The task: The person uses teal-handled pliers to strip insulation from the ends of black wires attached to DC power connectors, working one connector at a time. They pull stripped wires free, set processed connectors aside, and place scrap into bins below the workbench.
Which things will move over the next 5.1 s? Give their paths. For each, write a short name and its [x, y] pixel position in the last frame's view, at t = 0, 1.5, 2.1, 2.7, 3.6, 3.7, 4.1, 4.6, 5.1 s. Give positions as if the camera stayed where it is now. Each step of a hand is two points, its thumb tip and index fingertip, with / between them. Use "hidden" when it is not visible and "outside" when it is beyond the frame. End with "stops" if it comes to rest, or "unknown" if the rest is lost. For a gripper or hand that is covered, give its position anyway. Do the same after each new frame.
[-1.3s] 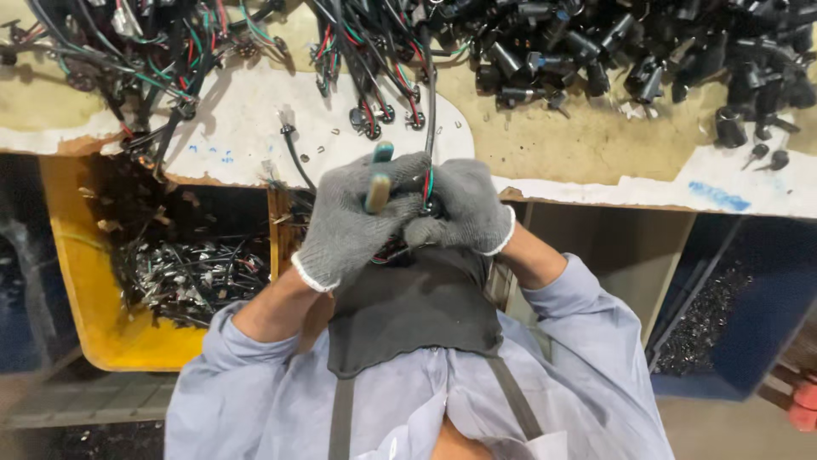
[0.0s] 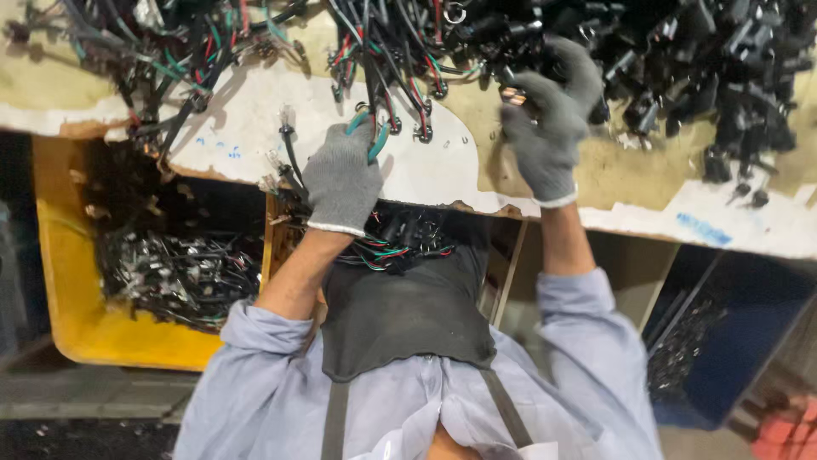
teal-handled pliers: [368, 135] [347, 320] [405, 144] [373, 147] [343, 188] [370, 186] [331, 194] [297, 253] [329, 153]
black cylindrical connector: [515, 122] [515, 122] [515, 122] [513, 136] [435, 219] [422, 229] [431, 234] hidden hidden
black cable with red and green wires: [370, 77] [387, 199] [382, 232] hidden hidden hidden hidden hidden hidden
black cable with red and green wires: hidden hidden [382, 78] [374, 82] [403, 156] [424, 150] [440, 155] [391, 173] [368, 235]
left hand: [385, 157]/[370, 122] [373, 334]/[389, 310] [423, 168]/[404, 138] [384, 161]/[372, 136] [382, 216]/[383, 174] [405, 225]/[407, 184] [389, 219]/[386, 186] [355, 243]/[359, 251] [363, 158]/[360, 180]
right hand: [507, 100]/[516, 80] [405, 266]/[408, 248] [418, 261]/[419, 240] [503, 148]/[513, 121] [406, 234]/[427, 209] [402, 259]/[416, 210] [406, 259]/[424, 224] [394, 257]/[400, 238] [398, 306]/[392, 251]

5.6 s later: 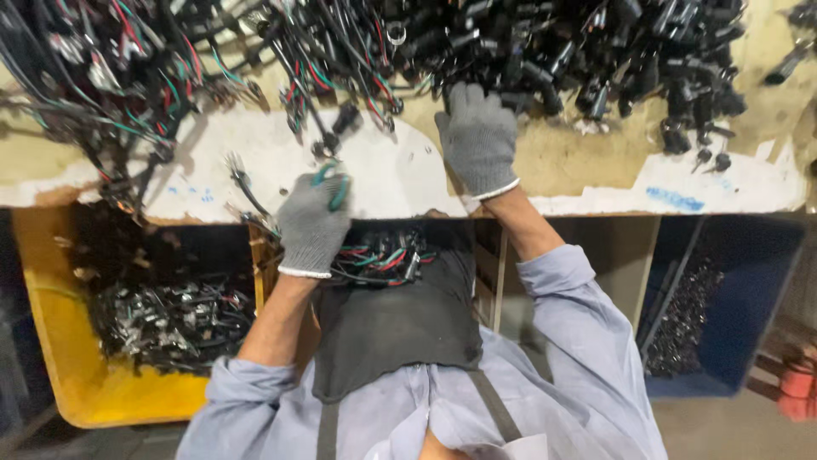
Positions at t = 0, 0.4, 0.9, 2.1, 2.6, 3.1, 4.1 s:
teal-handled pliers: [332, 185] [281, 169] [287, 170] [309, 276] [275, 93] [323, 169] [334, 194]
black cylindrical connector: [452, 95] [478, 133] [422, 197] hidden hidden hidden hidden
black cylindrical connector: [345, 120] [345, 120] [345, 120] [345, 120] [345, 120] [401, 139] [416, 216]
black cable with red and green wires: [315, 115] [288, 98] [297, 108] [345, 183] [326, 254] hidden hidden
black cable with red and green wires: hidden hidden hidden hidden [291, 57] [320, 104] [384, 154]
left hand: [344, 186]/[336, 179] [296, 176]/[291, 162] [301, 173]/[295, 150] [367, 298]/[370, 281] [295, 104]/[277, 103] [338, 176]/[330, 171] [377, 219]/[379, 190]
right hand: [439, 117]/[459, 99] [452, 135]/[475, 117] [394, 195]/[410, 185] [370, 272]/[370, 253] [354, 228]/[356, 194] [395, 153]/[406, 122] [390, 237]/[403, 197]

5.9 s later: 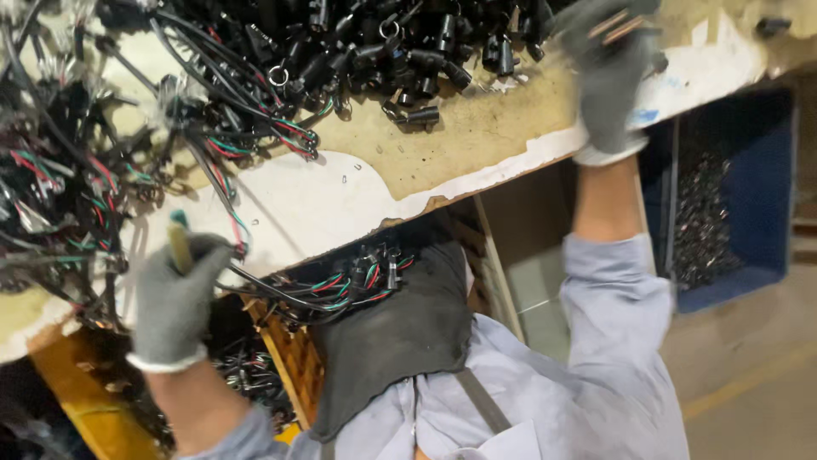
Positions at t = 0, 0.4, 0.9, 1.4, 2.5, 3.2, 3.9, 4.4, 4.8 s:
teal-handled pliers: [180, 243] [270, 226] [284, 211] [294, 255] [300, 170] [284, 170] [227, 280] [345, 197] [300, 193]
black cylindrical connector: [613, 31] [382, 228] [393, 235] [354, 261] hidden hidden hidden hidden hidden
black cylindrical connector: [420, 116] [420, 116] [420, 116] [420, 116] [415, 116] [383, 209] [368, 252] hidden hidden
black cable with red and green wires: [214, 181] [258, 183] [264, 174] [296, 195] [228, 274] stops
black cable with red and green wires: hidden hidden hidden hidden [276, 126] [266, 121] [328, 179] hidden hidden
left hand: [233, 243]/[229, 235] [292, 225]/[276, 213] [297, 214]/[290, 204] [336, 265]/[329, 237] [327, 182]/[303, 185] [300, 186]/[283, 162] [283, 288]/[264, 262] [361, 198]/[348, 210] [324, 197]/[302, 192]
right hand: [517, 64]/[535, 51] [362, 227]/[370, 215] [367, 232]/[374, 225] [350, 307]/[318, 251] [408, 151]/[414, 124] [360, 203]/[372, 186] [358, 285]/[367, 247] [365, 312]/[352, 286] [373, 88]/[366, 53]

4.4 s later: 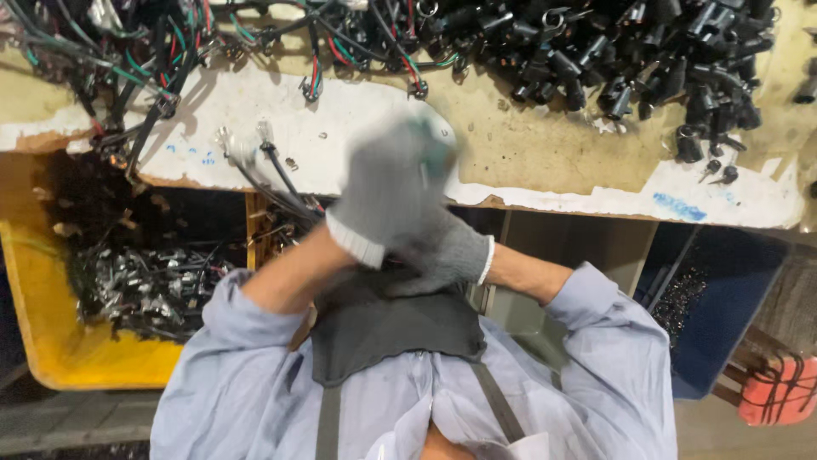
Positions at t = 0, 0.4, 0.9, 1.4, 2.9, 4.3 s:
teal-handled pliers: [434, 156] [368, 128] [342, 135] [372, 175] [324, 119] [322, 150]
black cylindrical connector: hidden hidden [555, 101] [423, 208] hidden hidden
black cable with red and green wires: hidden [361, 67] [354, 70] [394, 112] hidden hidden
black cable with red and green wires: hidden hidden hidden hidden [320, 59] [384, 108]
left hand: [450, 164]/[428, 169] [389, 144]/[370, 128] [361, 146]/[347, 122] [406, 196]/[409, 155] [337, 133]/[330, 120] [382, 182]/[385, 156]
right hand: [385, 272]/[384, 242] [501, 66]/[522, 28] [530, 83]/[536, 80] [396, 243]/[407, 188] [454, 134]/[481, 95] [457, 179]/[446, 160]

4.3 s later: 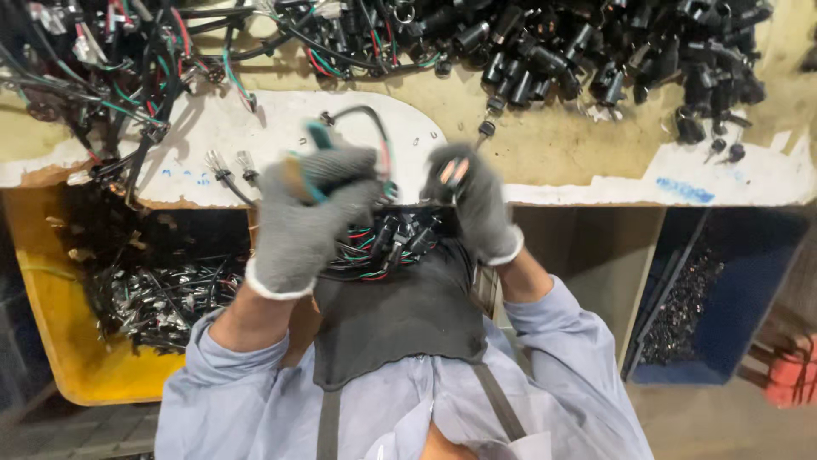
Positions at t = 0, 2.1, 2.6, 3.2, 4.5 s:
teal-handled pliers: [308, 164] [314, 33] [312, 129] [299, 133] [402, 305]
black cylindrical connector: hidden [497, 63] [429, 180] [423, 197] hidden
black cable with red and green wires: [370, 115] [331, 214] stops
black cable with red and green wires: hidden [344, 80] [354, 82] [360, 87] [305, 174]
left hand: [370, 190]/[372, 164] [321, 65]/[319, 47] [323, 144]/[326, 130] [345, 167]/[344, 145] [429, 300]/[427, 285]
right hand: [447, 180]/[437, 161] [488, 63]/[495, 38] [405, 181]/[410, 144] [395, 220]/[408, 179] [388, 288]/[378, 255]

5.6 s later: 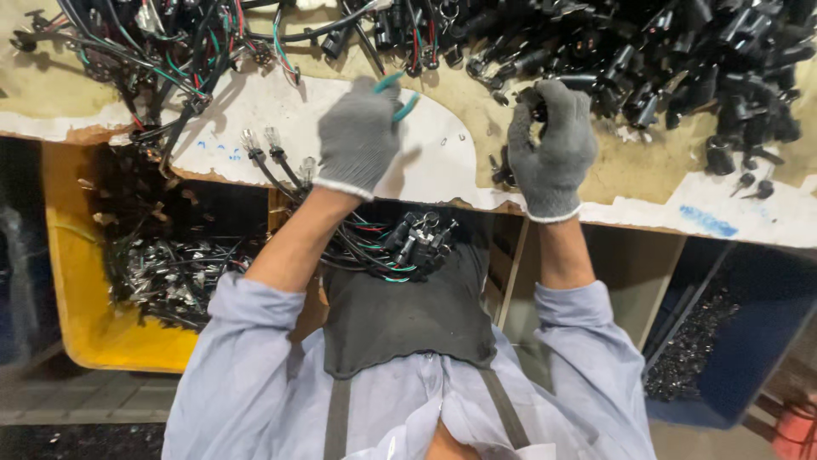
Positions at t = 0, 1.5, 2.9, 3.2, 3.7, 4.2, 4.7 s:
teal-handled pliers: [397, 96] [379, 277] [400, 130] [376, 108] [348, 137] [236, 195] [441, 216]
black cylindrical connector: [507, 166] [507, 166] [519, 151] [535, 153] [468, 199] [435, 224] hidden
black cable with red and green wires: [364, 45] [390, 156] [337, 124] hidden hidden hidden hidden
black cable with red and green wires: hidden hidden [407, 65] [396, 52] [413, 99] [432, 134] [353, 168]
left hand: [395, 100]/[384, 94] [437, 312]/[457, 298] [413, 142]/[398, 137] [386, 131]/[382, 111] [395, 173]/[400, 146] [350, 211]/[358, 209] [455, 228]/[459, 218]
right hand: [526, 111]/[541, 95] [401, 257]/[398, 237] [491, 156]/[515, 150] [503, 149]/[524, 140] [427, 209]/[452, 183] [403, 242]/[428, 216] [402, 285]/[395, 241]

